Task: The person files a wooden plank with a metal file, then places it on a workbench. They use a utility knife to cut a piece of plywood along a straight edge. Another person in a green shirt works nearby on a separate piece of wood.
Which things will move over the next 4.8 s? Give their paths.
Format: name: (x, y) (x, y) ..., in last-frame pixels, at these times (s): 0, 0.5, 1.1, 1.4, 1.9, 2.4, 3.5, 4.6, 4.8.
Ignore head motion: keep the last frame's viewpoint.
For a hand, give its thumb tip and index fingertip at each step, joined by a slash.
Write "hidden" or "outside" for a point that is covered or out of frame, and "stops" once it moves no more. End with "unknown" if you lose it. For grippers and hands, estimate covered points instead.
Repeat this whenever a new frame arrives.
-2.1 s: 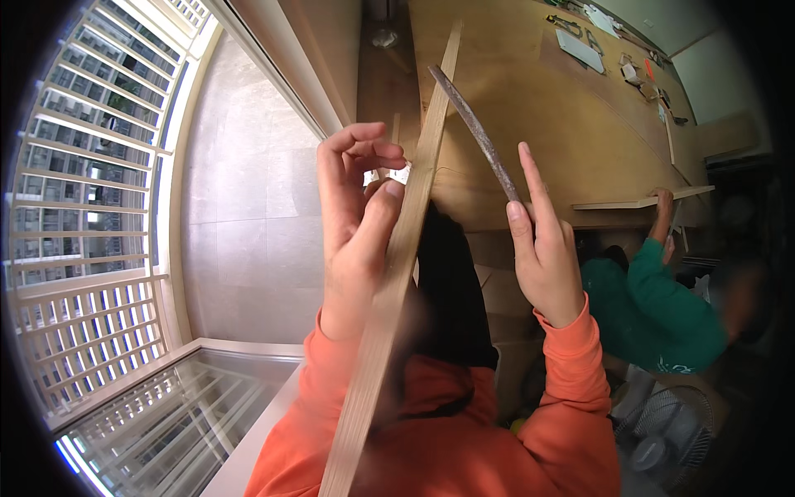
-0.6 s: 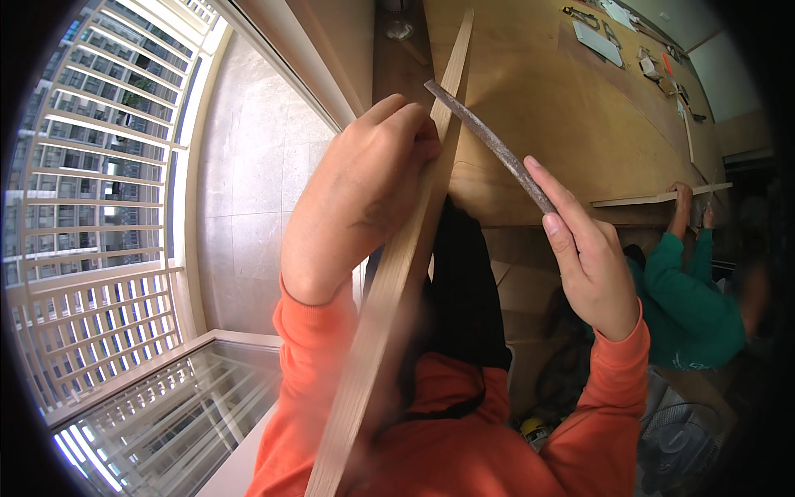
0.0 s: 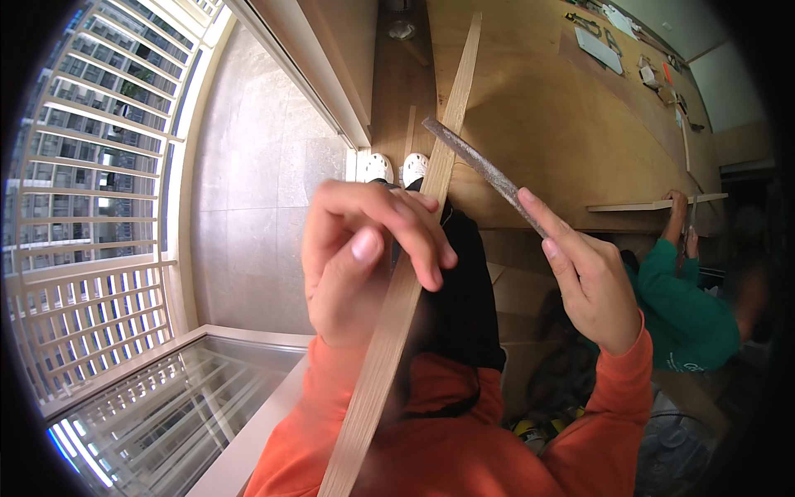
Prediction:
light wooden board: (410, 267) (423, 209) (420, 189) (412, 185) (403, 186) (425, 193) (420, 219) (379, 338) (377, 357)
metal file: (487, 170) (468, 154) (464, 149) (456, 151) (459, 152) (465, 129) (439, 100) (450, 108) (464, 121)
left hand: (347, 237)/(406, 223) (444, 300)/(429, 313) (417, 304)/(433, 307) (416, 301)/(430, 308) (418, 295)/(427, 307) (429, 303)/(438, 315) (366, 318)/(408, 312) (402, 319)/(423, 305) (406, 316)/(429, 307)
right hand: (549, 244)/(529, 193) (536, 229)/(508, 175) (527, 219)/(503, 165) (527, 216)/(495, 164) (528, 211)/(497, 158) (519, 195)/(498, 142) (479, 158)/(496, 185) (498, 167)/(518, 191) (507, 171)/(529, 196)

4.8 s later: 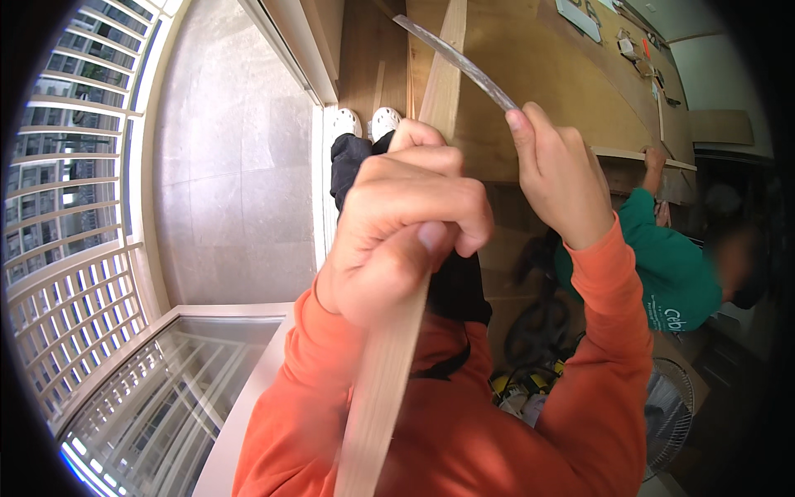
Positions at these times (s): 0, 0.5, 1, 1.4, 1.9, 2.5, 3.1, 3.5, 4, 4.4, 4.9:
light wooden board: (395, 317) (403, 319) (411, 321) (408, 320) (395, 314) (448, 180) (381, 220) (378, 223) (387, 216) (386, 215) (386, 222)
metal file: (460, 61) (465, 62) (448, 54) (448, 40) (455, 74) (495, 65) (418, 144) (401, 130) (419, 122) (426, 115) (402, 180)
left hand: (429, 262)/(449, 251) (439, 265)/(457, 254) (442, 270)/(457, 255) (434, 268)/(450, 254) (427, 265)/(445, 253) (401, 281)/(425, 275) (284, 464)/(306, 432) (284, 463)/(326, 429) (301, 474)/(346, 428) (315, 457)/(343, 430) (317, 458)/(348, 429)
right hand: (507, 113)/(526, 141) (507, 117)/(528, 139) (494, 113)/(516, 135) (496, 99)/(519, 121) (499, 115)/(522, 142) (533, 136)/(531, 96) (507, 223)/(475, 172) (523, 199)/(472, 148) (547, 199)/(495, 149) (553, 206)/(500, 154) (551, 230)/(492, 179)

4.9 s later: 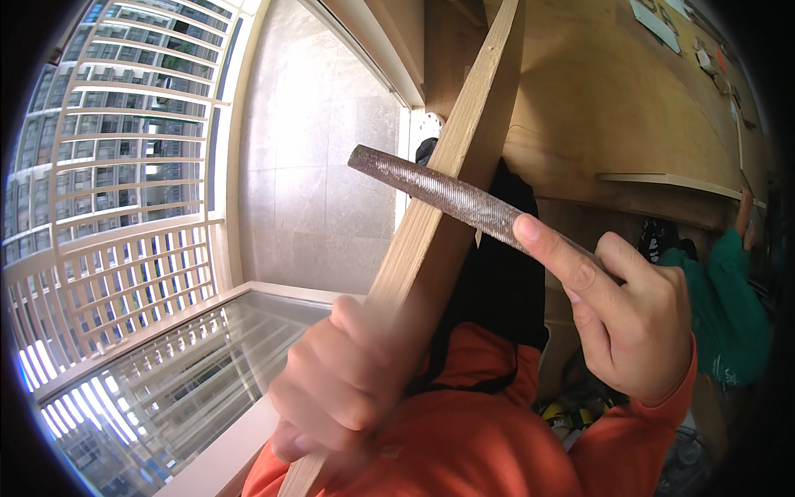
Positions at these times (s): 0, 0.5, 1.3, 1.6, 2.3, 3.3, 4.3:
light wooden board: (429, 236) (424, 242) (443, 265) (441, 272) (433, 277) (384, 316) (401, 338)
metal file: (450, 196) (446, 212) (447, 228) (446, 197) (449, 223) (444, 214) (444, 226)
left hand: (308, 433)/(353, 418) (312, 431)/(351, 415) (362, 444)/(372, 422) (357, 448)/(378, 423) (358, 445)/(368, 421) outside/(306, 473) outside/(329, 482)
right hand: (602, 264)/(537, 203) (588, 294)/(533, 240) (577, 326)/(531, 281) (572, 313)/(527, 260) (588, 310)/(539, 258) (552, 321)/(511, 277) (554, 339)/(515, 297)

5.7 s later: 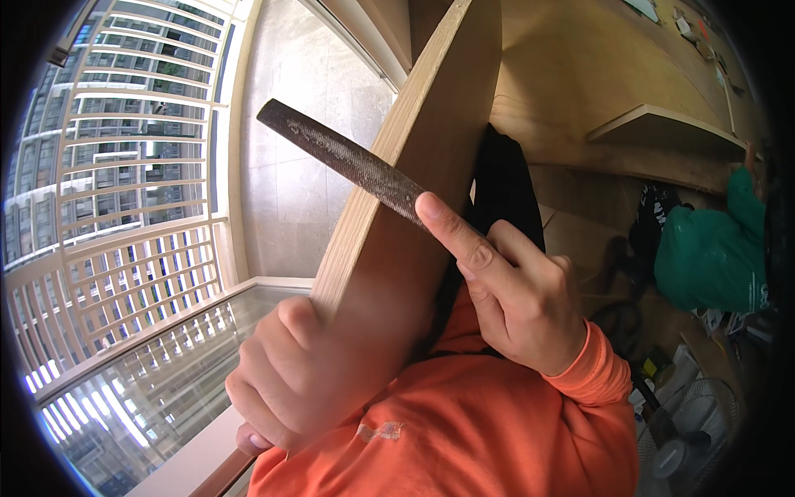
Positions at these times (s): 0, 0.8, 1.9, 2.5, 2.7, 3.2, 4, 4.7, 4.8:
light wooden board: (397, 230) (387, 215) (372, 254) (408, 207) (399, 188) (459, 112) (457, 141) (379, 282) (386, 281)
metal file: (354, 163) (351, 201) (390, 167) (496, 79) (570, 13) (511, 8) (449, 34) (471, 32) (471, 28)
left hand: (259, 437)/(309, 432) (268, 430)/(318, 415) (318, 409)/(321, 415) (285, 392)/(332, 367) (349, 165)/(426, 141) (452, 89)/(481, 107) (409, 369)/(436, 337) (343, 396)/(348, 289) (349, 391)/(354, 286)
right hand: (482, 239)/(430, 182) (482, 282)/(431, 241) (493, 283)/(444, 241) (553, 187)/(554, 116) (606, 105)/(605, 59) (561, 77)/(558, 36) (496, 115)/(477, 86) (462, 76)/(440, 59) (468, 67)/(442, 51)

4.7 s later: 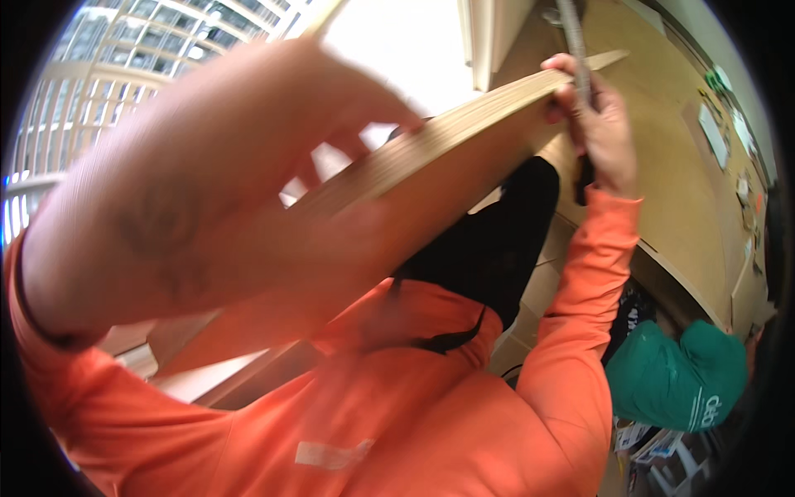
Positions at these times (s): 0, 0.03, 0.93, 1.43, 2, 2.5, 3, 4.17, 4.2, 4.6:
light wooden board: (416, 186) (422, 189) (444, 234) (437, 193) (432, 159) (468, 148) (508, 136) (528, 109) (529, 102) (535, 109)
metal file: (580, 62) (583, 59) (563, 75) (515, 55) (479, 31) (499, 60) (586, 146) (557, 106) (556, 92) (564, 91)
left hand: (351, 251)/(410, 160) (355, 252)/(413, 164) (348, 331)/(365, 271) (394, 20)/(415, 19) (323, 34)/(342, 29) (505, 123)/(510, 123) (549, 88)/(562, 84) (538, 119)/(544, 79) (538, 118)/(544, 75) (540, 118)/(553, 91)
right hand: (557, 85)/(544, 66) (566, 81)/(551, 61) (539, 157)/(534, 127) (503, 127)/(499, 103) (478, 99)/(474, 79) (499, 130)/(500, 104) (573, 199)/(593, 176) (560, 147)/(565, 114) (563, 141)/(568, 107) (572, 140)/(577, 98)

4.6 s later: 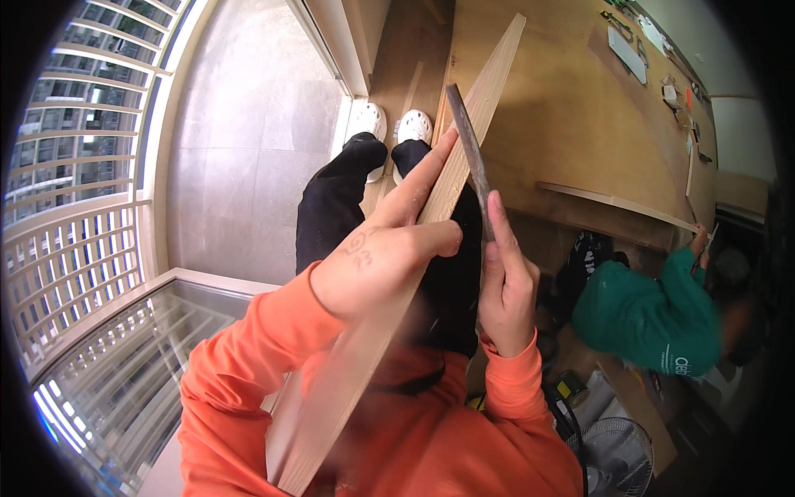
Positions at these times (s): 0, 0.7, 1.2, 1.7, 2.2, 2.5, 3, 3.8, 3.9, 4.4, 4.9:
light wooden board: (437, 211) (410, 297) (406, 294) (397, 284) (404, 291) (400, 298) (400, 307) (397, 311) (398, 306) (394, 310) (399, 298)
metal file: (473, 155) (486, 177) (519, 202) (459, 235) (460, 158) (460, 166) (466, 213) (455, 175) (452, 214) (441, 184) (572, 165)
left hand: (448, 238)/(456, 157) (474, 239)/(463, 152) (425, 277)/(448, 166) (399, 270)/(440, 161) (406, 266)/(444, 174) (411, 267)/(446, 172) (414, 269)/(449, 168) (413, 266)/(446, 168) (415, 268)/(451, 171) (408, 267)/(448, 174) (459, 224)/(463, 146)
right hand: (494, 220)/(495, 170) (498, 241)/(511, 191) (504, 283)/(488, 260) (472, 317)/(478, 275) (491, 263)/(491, 203) (503, 278)/(500, 222) (506, 290)/(503, 238) (486, 283)/(489, 222) (489, 293)/(490, 238) (499, 310)/(486, 259) (545, 269)/(568, 214)

